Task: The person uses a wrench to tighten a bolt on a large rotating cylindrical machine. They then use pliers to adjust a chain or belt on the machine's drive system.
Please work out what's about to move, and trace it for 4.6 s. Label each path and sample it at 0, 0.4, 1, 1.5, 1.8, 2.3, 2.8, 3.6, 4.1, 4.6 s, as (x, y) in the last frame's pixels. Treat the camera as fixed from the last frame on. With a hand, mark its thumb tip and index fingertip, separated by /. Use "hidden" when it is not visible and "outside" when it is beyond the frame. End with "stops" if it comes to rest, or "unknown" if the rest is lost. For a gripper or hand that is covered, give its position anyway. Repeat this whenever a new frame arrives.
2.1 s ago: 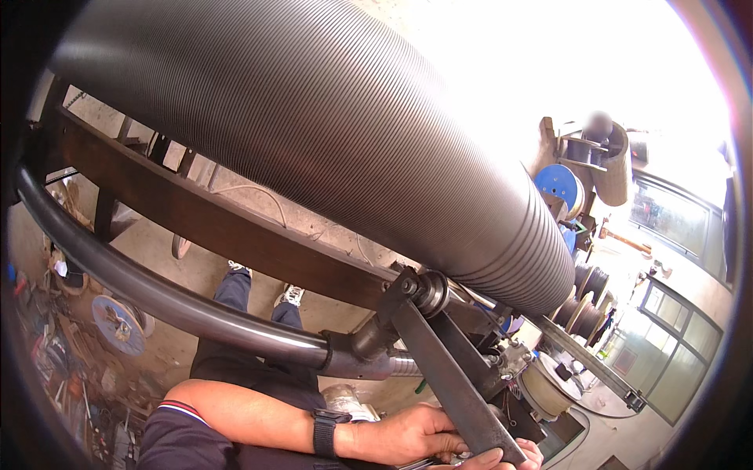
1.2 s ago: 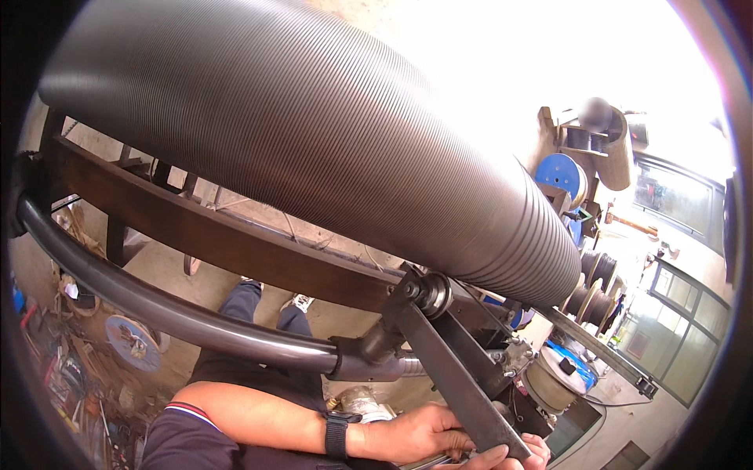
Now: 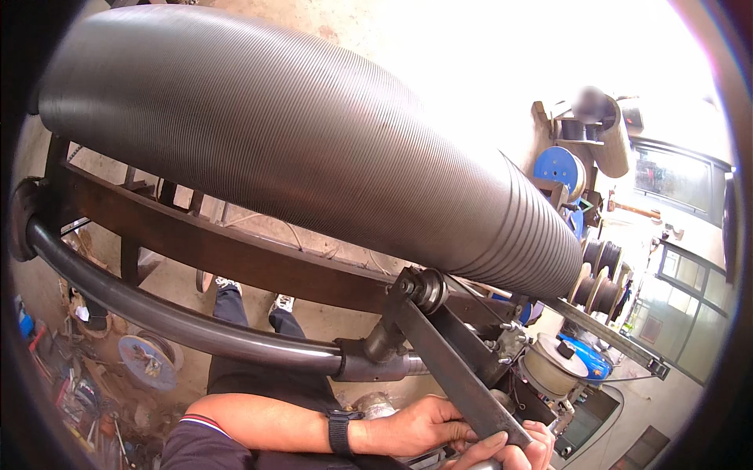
left hand: (472, 432)/(486, 430) (470, 433)/(483, 428) (468, 436)/(480, 433) (468, 437)/(479, 433) (467, 440)/(480, 435) (466, 441)/(480, 435) (461, 440)/(475, 437) (459, 443)/(472, 441) stops
right hand: (510, 430)/(509, 445) (508, 434)/(507, 451) (509, 434)/(507, 451) (510, 435)/(507, 452) (508, 437)/(505, 455) (508, 437)/(508, 455) (507, 440)/(506, 457) (505, 442)/(504, 459) stops

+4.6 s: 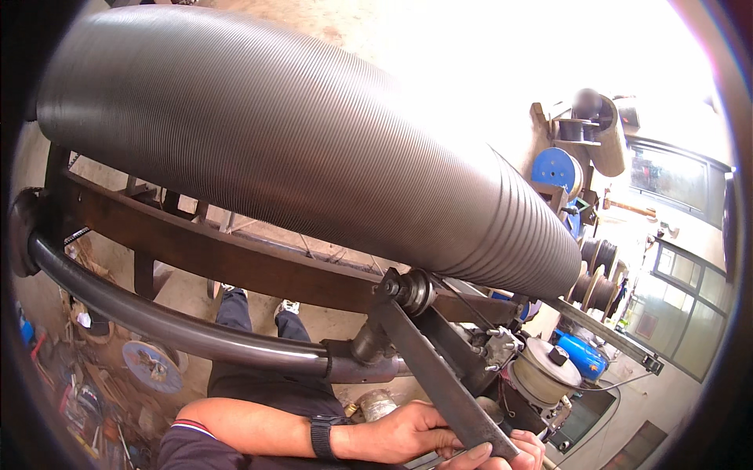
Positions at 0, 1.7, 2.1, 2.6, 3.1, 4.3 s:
metal cord guide carriage with flat lever arm and pulley: (432, 372) (421, 373) (414, 373) (423, 369) (398, 359) (388, 377)
left hand: (454, 440)/(467, 437) (440, 443)/(453, 441) (441, 443)/(451, 443) (463, 449)/(473, 443) (449, 422)/(457, 421) (423, 438)/(442, 434)
right hand: (495, 440)/(496, 455) (489, 446)/(485, 465) (479, 449)/(476, 467) (496, 456)/outside (463, 436)/(463, 449) (439, 457)/outside

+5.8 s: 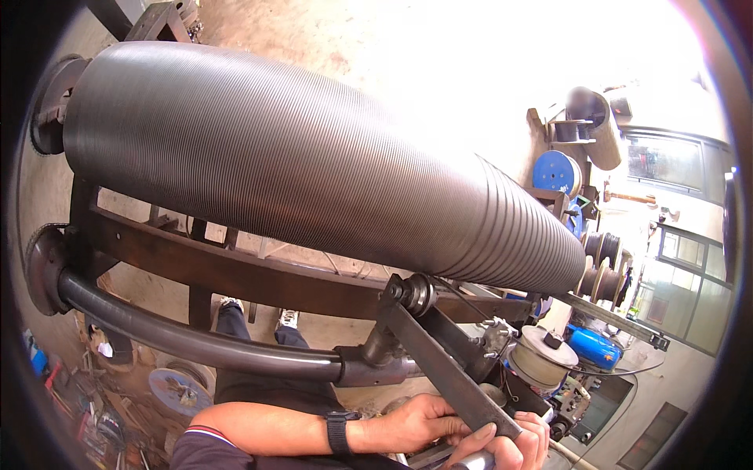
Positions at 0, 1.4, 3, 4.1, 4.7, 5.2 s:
metal cord guide carriage with flat lever arm and pulley: (439, 364) (434, 365) (428, 365) (422, 365) (421, 365) (415, 366)
left hand: (465, 425)/(477, 425) (462, 429)/(473, 426) (459, 432)/(473, 430) (456, 436)/(467, 433) (455, 438)/(465, 432) (452, 440)/(462, 437)
right hand: (499, 421)/(502, 436) (494, 430)/(497, 444) (490, 429)/(492, 447) (488, 436)/(491, 454) (487, 440)/(488, 457) (483, 443)/(485, 462)

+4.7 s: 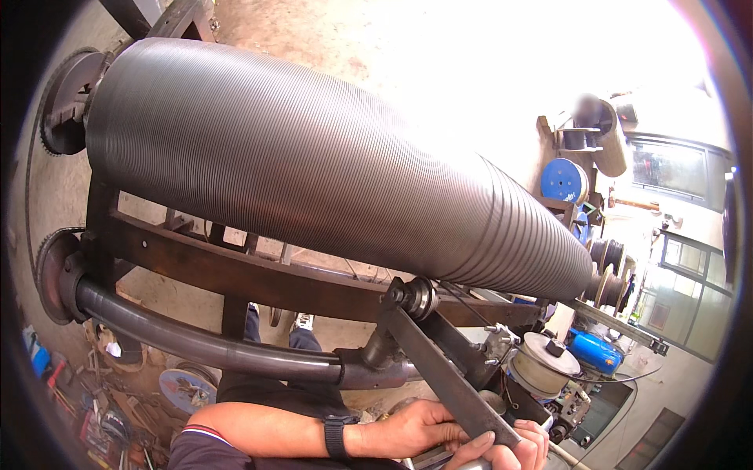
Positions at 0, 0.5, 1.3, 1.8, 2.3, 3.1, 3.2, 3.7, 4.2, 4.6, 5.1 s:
metal cord guide carriage with flat lever arm and pulley: (439, 369) (434, 370) (430, 385) (392, 385) (389, 386) (368, 372) stops
left hand: (466, 433)/(475, 429) (464, 435)/(473, 433) (431, 428)/(439, 434) (398, 413)/(377, 435) (385, 415)/(375, 430) (391, 431)/(405, 431) (393, 431)/(408, 430) (396, 435)/(411, 434) (391, 435)/(403, 436) (399, 438)/(415, 436) (402, 435)/(419, 433)
right hand: (497, 431)/(498, 446) (494, 434)/(496, 449) (476, 440)/(480, 451) (427, 459)/(434, 464) (428, 457)/(434, 465) (407, 445)/(407, 460) (408, 444)/(408, 460) (406, 446)/(410, 465) stops

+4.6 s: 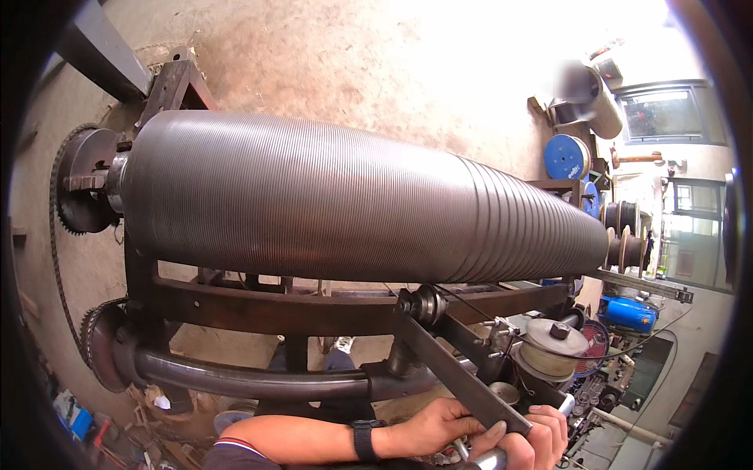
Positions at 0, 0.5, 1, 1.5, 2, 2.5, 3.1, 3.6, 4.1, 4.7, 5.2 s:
right hand: (508, 422)/(513, 436) (508, 422)/(513, 435) (507, 422)/(511, 437) (506, 425)/(511, 439) (505, 426)/(510, 440) (507, 426)/(511, 439) (503, 427)/(507, 441) (501, 427)/(506, 441) (501, 427)/(506, 442) stops

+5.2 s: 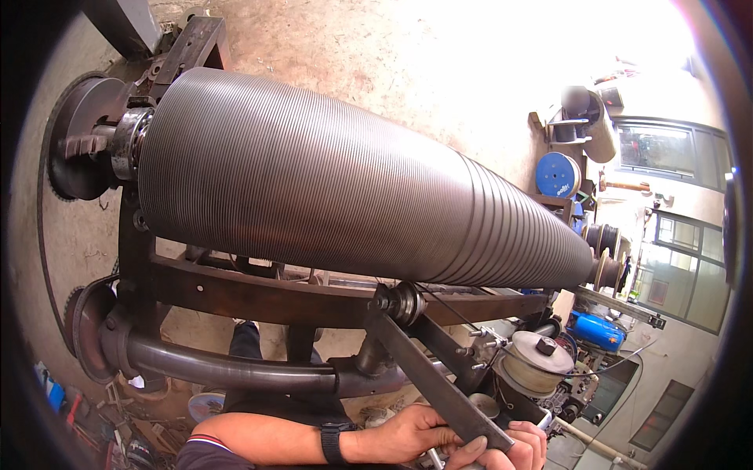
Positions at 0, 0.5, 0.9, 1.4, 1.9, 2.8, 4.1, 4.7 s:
metal cord guide carriage with flat lever arm and pulley: (427, 378) (428, 378) (425, 379) (426, 378) (423, 381) (416, 385) stops
left hand: (453, 436)/(467, 432) (451, 437)/(465, 434) (440, 440)/(452, 437) (465, 442)/(479, 440) (460, 443)/(472, 441) (444, 440)/(457, 437) (442, 446)/(457, 444) (444, 441)/(459, 436)
right hand: (489, 435)/(492, 451) (487, 439)/(491, 453) (485, 441)/(490, 454) (487, 438)/(485, 453) (485, 441)/(484, 457) (477, 450)/(483, 465) stops

